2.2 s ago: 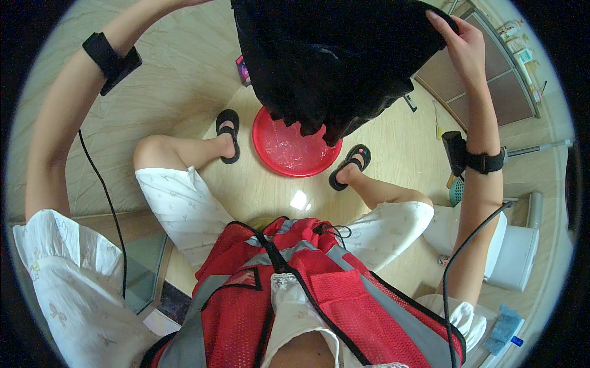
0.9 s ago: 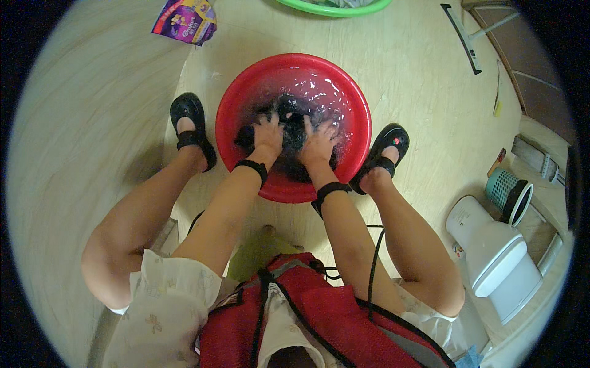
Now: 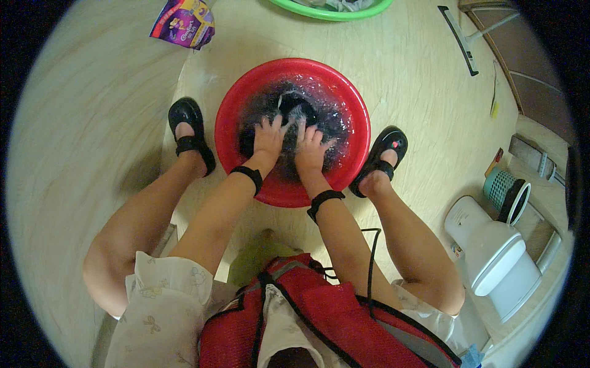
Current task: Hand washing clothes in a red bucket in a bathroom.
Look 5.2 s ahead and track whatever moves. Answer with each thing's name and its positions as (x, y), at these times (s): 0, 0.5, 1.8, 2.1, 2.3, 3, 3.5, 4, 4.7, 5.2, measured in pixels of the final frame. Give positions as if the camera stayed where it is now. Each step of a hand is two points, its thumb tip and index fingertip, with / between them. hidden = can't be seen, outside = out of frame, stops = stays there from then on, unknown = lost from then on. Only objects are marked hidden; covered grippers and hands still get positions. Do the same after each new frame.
black shorts: (291, 124) (296, 130) (302, 207) outside outside (289, 138) (289, 142) (289, 139) (288, 139) (300, 170)
left hand: (273, 134)/(286, 118) (277, 133)/(283, 102) (185, 165)/(190, 124) unknown
right hand: (301, 138)/(302, 119) (313, 124)/(332, 111) (422, 209)/(435, 174) unknown

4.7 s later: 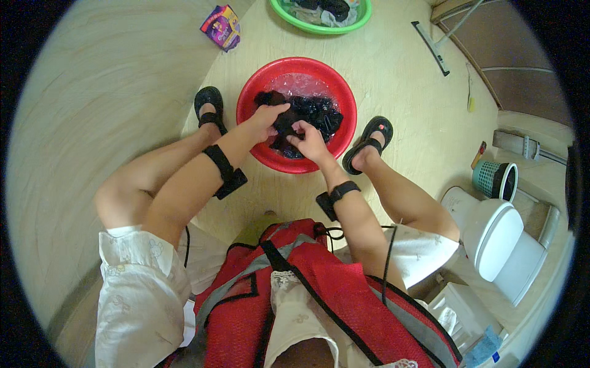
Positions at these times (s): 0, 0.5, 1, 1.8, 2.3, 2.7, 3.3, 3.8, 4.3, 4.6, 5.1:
black shorts: (300, 118) (312, 109) (313, 85) (299, 107) (326, 87) (298, 137) (313, 125) (327, 98) (308, 128) (328, 127) (303, 102)
left hand: (291, 106)/(291, 110) (303, 67)/(307, 68) (321, 104)/(316, 77) (332, 55)/(338, 61) (329, 50)/(336, 57) (308, 61)/(325, 70) (322, 62)/(334, 77) (319, 73)/(324, 66) (327, 48)/(341, 67) (340, 63)/(346, 76) (311, 20)/(327, 27)
right hand: (289, 140)/(297, 127) (340, 102)/(334, 97) (351, 74)/(335, 72) (343, 59)/(326, 62) (384, 28)/(371, 45) (307, 61)/(310, 82) (336, 60)/(334, 79) (404, 46)/(402, 56) (320, 47)/(327, 66) (327, 57)/(335, 77) (350, 64)/(341, 71)

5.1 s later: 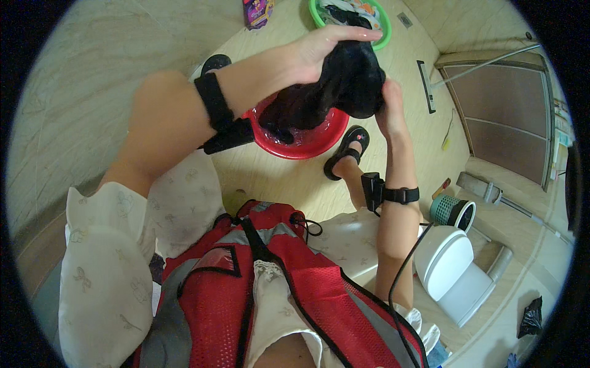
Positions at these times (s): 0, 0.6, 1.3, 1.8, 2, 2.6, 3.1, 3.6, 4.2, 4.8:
black shorts: (332, 90) (340, 71) (319, 101) (333, 99) (333, 97) (353, 105) (314, 109) (350, 100) (298, 123) (297, 117)
left hand: (375, 37)/(376, 45) (347, 46)/(348, 53) (343, 62)/(353, 73) (354, 61)/(359, 77) (358, 88)/(358, 76) (360, 65)/(356, 77) (349, 82)/(353, 81) (358, 60)/(351, 75) (333, 75)/(339, 90) (305, 108)/(301, 94)
right hand: (375, 76)/(362, 79) (369, 64)/(369, 51) (336, 59)/(339, 77) (377, 64)/(364, 70) (372, 76)/(373, 65) (405, 90)/(408, 98) (346, 86)/(342, 87) (394, 60)/(383, 79) (336, 69)/(330, 90) (315, 102)/(326, 99)

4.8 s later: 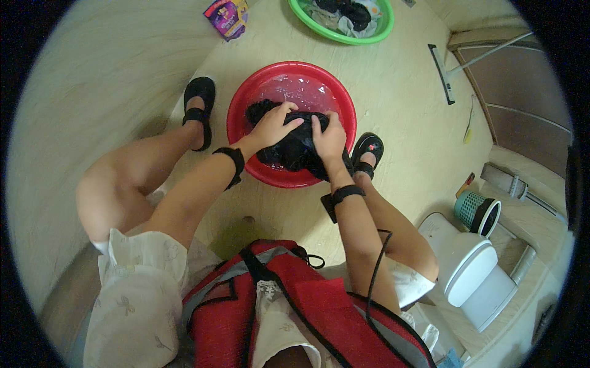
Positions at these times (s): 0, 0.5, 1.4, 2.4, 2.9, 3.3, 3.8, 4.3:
black shorts: (297, 140) (295, 142) (306, 135) (296, 135) (297, 137) (296, 129) (293, 126) (309, 128)
left hand: (304, 129)/(299, 111) (290, 128)/(290, 116) (308, 100)/(314, 113) (294, 155)/(303, 126) (292, 125)/(294, 119) (284, 105)/(286, 95) (277, 155)/(288, 130) (313, 105)/(312, 118)
right hand: (315, 120)/(328, 113) (302, 130)/(308, 117) (325, 96)/(317, 108) (303, 149)/(309, 124) (314, 128)/(315, 123) (323, 122)/(325, 125) (299, 149)/(297, 139) (336, 118)/(331, 117)

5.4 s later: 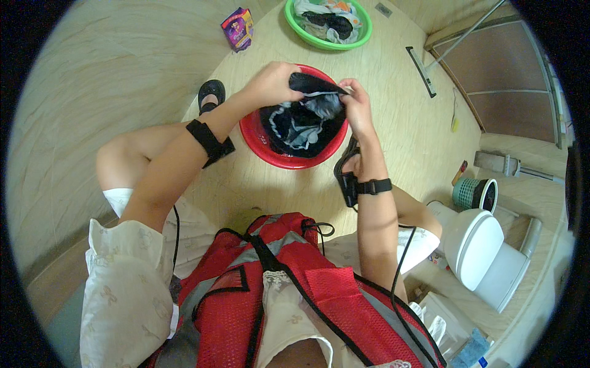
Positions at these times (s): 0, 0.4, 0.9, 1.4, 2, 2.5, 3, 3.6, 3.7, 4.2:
black shorts: (304, 115) (307, 110) (307, 123) (295, 123) (297, 123) (301, 117) (308, 114) (312, 110) (305, 108) (323, 88)
left hand: (300, 94)/(300, 80) (296, 72)/(307, 81) (298, 85)/(307, 98) (279, 144)/(289, 119) (279, 134)/(284, 120) (281, 127)/(277, 118) (289, 131)/(276, 121) (253, 103)/(252, 108) (251, 90)/(250, 97) (249, 16)/(253, 27)
right hand: (335, 93)/(333, 85) (322, 73)/(321, 88) (319, 86)/(317, 101) (291, 149)/(303, 126) (297, 149)/(299, 139) (322, 119)/(322, 116) (340, 99)/(339, 82) (400, 100)/(399, 87) (400, 105)/(400, 97) (443, 84)/(433, 76)

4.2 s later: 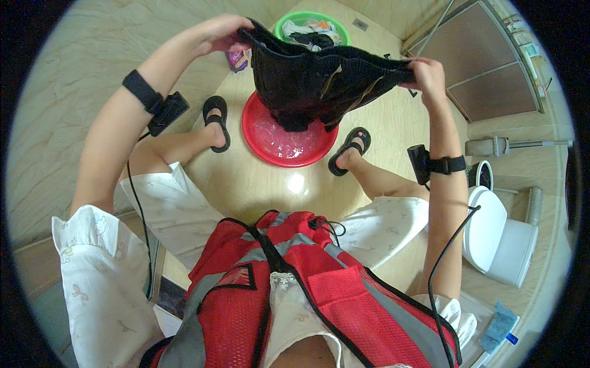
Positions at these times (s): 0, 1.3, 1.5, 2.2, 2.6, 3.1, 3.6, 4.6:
black shorts: (313, 81) (286, 133) (285, 142) (284, 133) (285, 141) (285, 132) (283, 126) (286, 131)
left hand: (250, 27)/(253, 36) (281, 144)/(283, 124) (281, 150)/(282, 132) (274, 137)/(277, 121) (279, 145)/(279, 135) (265, 116)/(268, 113) (260, 128)/(264, 116) (273, 128)/(271, 115)
right hand: (411, 63)/(402, 60) (295, 147)/(297, 127) (296, 150)/(295, 133) (298, 135)/(303, 131) (291, 147)/(293, 132) (308, 135)/(309, 132) (303, 133)/(316, 121) (302, 128)/(308, 123)

